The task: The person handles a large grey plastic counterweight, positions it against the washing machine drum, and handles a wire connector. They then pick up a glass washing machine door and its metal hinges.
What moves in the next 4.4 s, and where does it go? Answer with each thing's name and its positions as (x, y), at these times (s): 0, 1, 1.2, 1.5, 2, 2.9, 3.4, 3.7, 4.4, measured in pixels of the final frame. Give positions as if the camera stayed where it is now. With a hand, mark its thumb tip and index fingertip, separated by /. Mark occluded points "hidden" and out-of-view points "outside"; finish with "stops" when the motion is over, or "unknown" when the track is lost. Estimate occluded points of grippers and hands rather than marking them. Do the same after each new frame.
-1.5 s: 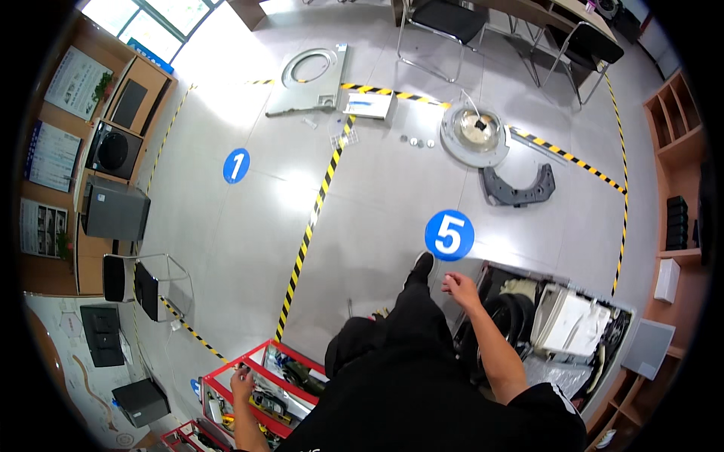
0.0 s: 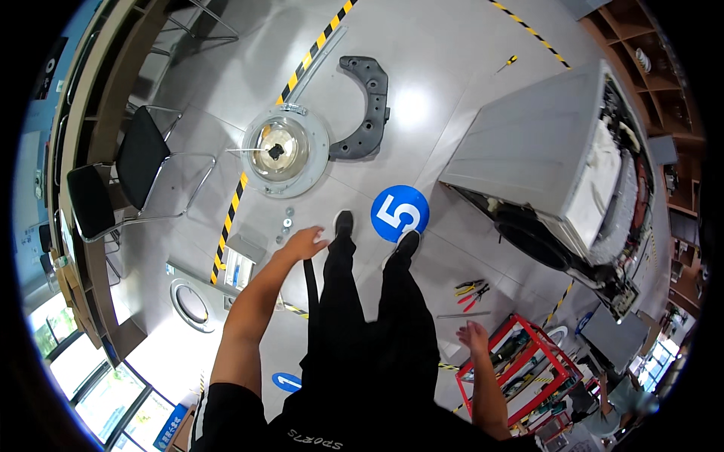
large grey curved counterweight: (377, 110) (373, 112) (377, 110) (377, 137) (381, 169) (386, 178) (386, 170) (385, 174) (381, 180)
left hand: (328, 244)/(322, 230) (383, 128)/(360, 112) (383, 130)/(362, 114) (385, 160)/(366, 140) (388, 192)/(375, 167) (356, 207)/(354, 195) (341, 302)/(333, 300) (323, 276)/(316, 273) (379, 196)/(371, 175)
right hand: (469, 323)/(466, 322) (462, 243)/(468, 234) (458, 227)/(463, 218) (434, 203)/(437, 193) (378, 161)/(378, 155) (407, 182)/(383, 158) (400, 176)/(381, 159) (397, 180)/(379, 162) (395, 183)/(382, 166)

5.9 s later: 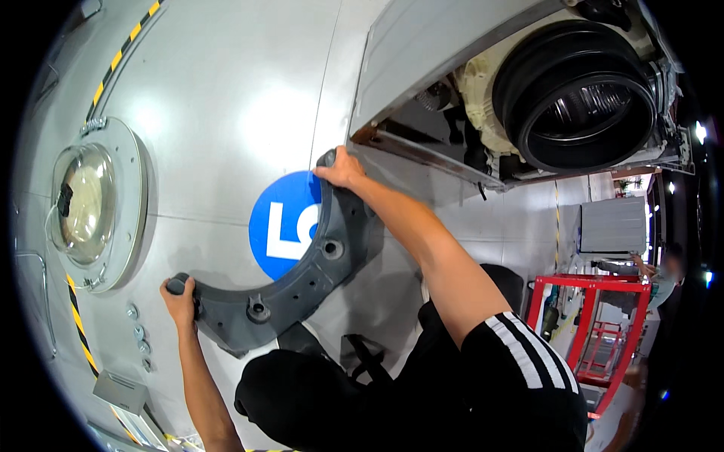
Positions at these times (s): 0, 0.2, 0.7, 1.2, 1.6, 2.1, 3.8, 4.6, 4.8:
large grey curved counterweight: (296, 296) (296, 295) (320, 299) (419, 237) (469, 213) (466, 215) (442, 221) (449, 206) (450, 206)
left hand: (191, 277)/(169, 276) (184, 282)/(163, 280) (140, 288)/(154, 289) (258, 210)/(271, 217) (417, 196)/(414, 180) (427, 219)/(418, 191) (398, 246)/(412, 217) (403, 207)/(411, 189) (403, 199)/(410, 185)
right hand: (316, 172)/(340, 154) (320, 176)/(341, 154) (387, 213)/(402, 179) (477, 211)/(492, 196) (510, 223)/(523, 215) (511, 219)/(521, 213) (513, 238)/(525, 225) (519, 197)/(522, 195) (522, 197)/(523, 197)

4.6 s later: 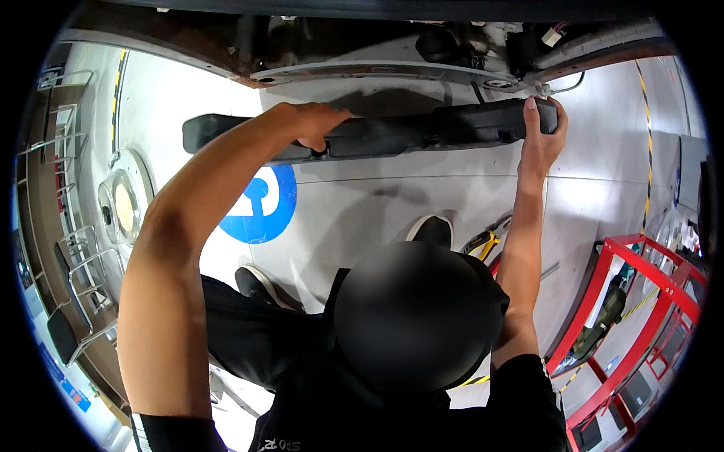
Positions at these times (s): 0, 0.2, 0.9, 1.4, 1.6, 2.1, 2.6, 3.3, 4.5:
large grey curved counterweight: (379, 133) (377, 133) (367, 137) (371, 138) (375, 142) (381, 141) (372, 139) (370, 140) (366, 147)
left hand: (317, 147)/(345, 117) (314, 137)/(341, 112) (224, 141)/(213, 109) (225, 145)/(206, 122) (226, 148)/(207, 124) (230, 145)/(210, 118) (168, 120)/(221, 100) (210, 132)/(228, 124) (249, 160)/(263, 150)
right hand: (530, 100)/(547, 99) (532, 101)/(547, 102) (529, 101)/(549, 100) (533, 112)/(549, 105) (551, 123)/(546, 107) (504, 147)/(531, 135) (545, 167)/(527, 131) (513, 128)/(495, 109) (514, 140)/(493, 118)

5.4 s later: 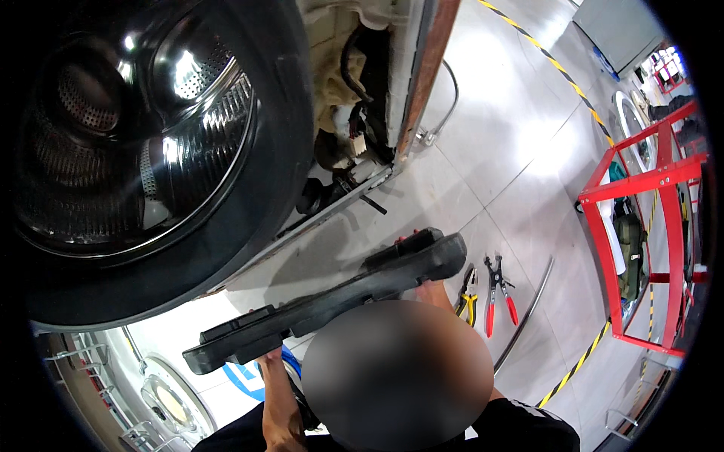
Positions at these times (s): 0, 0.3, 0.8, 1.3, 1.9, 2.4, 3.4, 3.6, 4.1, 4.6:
large grey curved counterweight: (328, 305) (329, 305) (322, 310) (321, 310) (321, 317) (374, 267) (323, 317) (319, 317) stops
white wire connector on black cable: (358, 145) (358, 145) (358, 145) (358, 145) (358, 145) (358, 145) (424, 224) (512, 204) (501, 167) (503, 175)
left hand: (244, 335)/(249, 315) (246, 338)/(252, 323) (204, 338)/(226, 326) (221, 350)/(210, 343) (399, 309)/(393, 237) (436, 310)/(461, 267) (428, 287)/(447, 238) (421, 285)/(442, 235) (422, 279)/(430, 234) (418, 272)/(427, 220)
right hand: (437, 240)/(419, 232) (435, 238)/(421, 229) (429, 244)/(415, 237) (432, 232)/(412, 231) (435, 230)/(411, 224) (429, 250)/(415, 239) (403, 129)/(405, 166) (461, 104)/(450, 156) (446, 73)/(401, 108) (463, 69)/(432, 70)

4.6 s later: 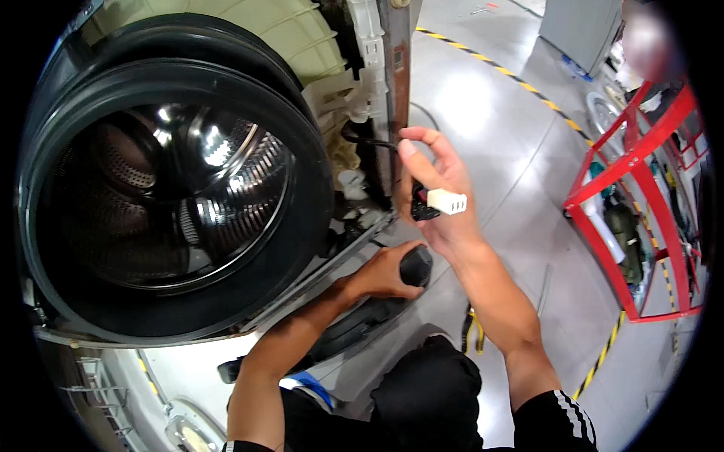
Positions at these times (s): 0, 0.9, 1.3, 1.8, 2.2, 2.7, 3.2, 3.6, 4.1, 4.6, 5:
large grey curved counterweight: (339, 337) (337, 336) (338, 335) (340, 336) (345, 337) (351, 333) (354, 328) (352, 331) stops
white wire connector on black cable: (445, 201) (391, 155) (343, 138) hidden hidden hidden hidden hidden hidden hidden hidden
right hand: (409, 145)/(395, 146) (360, 189)/(369, 184) (347, 185)/(351, 180) (352, 138)/(363, 147) (353, 154)/(339, 142) (360, 147)/(357, 132) (371, 147)/(371, 133) (365, 138)/(355, 102) (371, 109)/(353, 66) (356, 104)/(340, 81) (349, 107)/(349, 106)

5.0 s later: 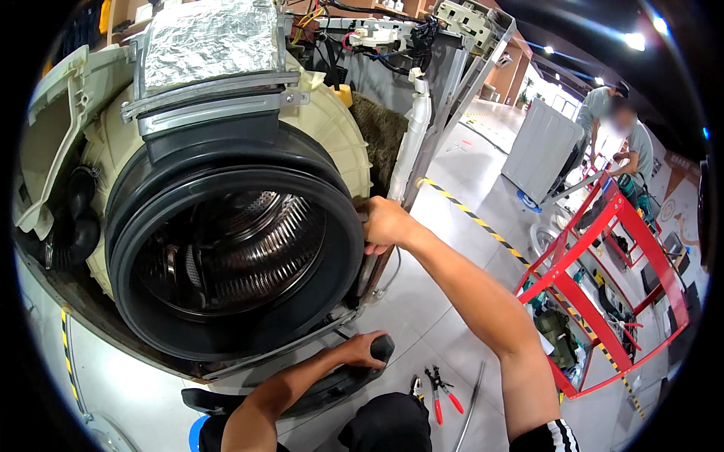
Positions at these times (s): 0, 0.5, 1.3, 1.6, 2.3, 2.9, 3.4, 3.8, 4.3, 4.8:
large grey curved counterweight: (311, 398) (318, 396) (314, 399) (309, 397) (310, 399) (308, 401) (313, 397) (319, 393) (333, 388) (340, 400)
left hand: (382, 365)/(388, 335) (385, 366)/(391, 335) (386, 367)/(391, 339) (384, 366)/(391, 339) (382, 366)/(388, 337) (382, 367)/(388, 336) (381, 366)/(387, 337) (375, 368)/(385, 338) (379, 377)/(393, 346) (385, 394)/(401, 360)
right hand: (365, 229)/(363, 227) (364, 214)/(370, 210) (370, 203)/(366, 201) (385, 160)/(386, 159) (389, 174)/(391, 154) (383, 176)/(379, 171) (405, 220)/(407, 208) (402, 307)/(396, 302) (399, 353)/(377, 343) (410, 364)/(380, 358)

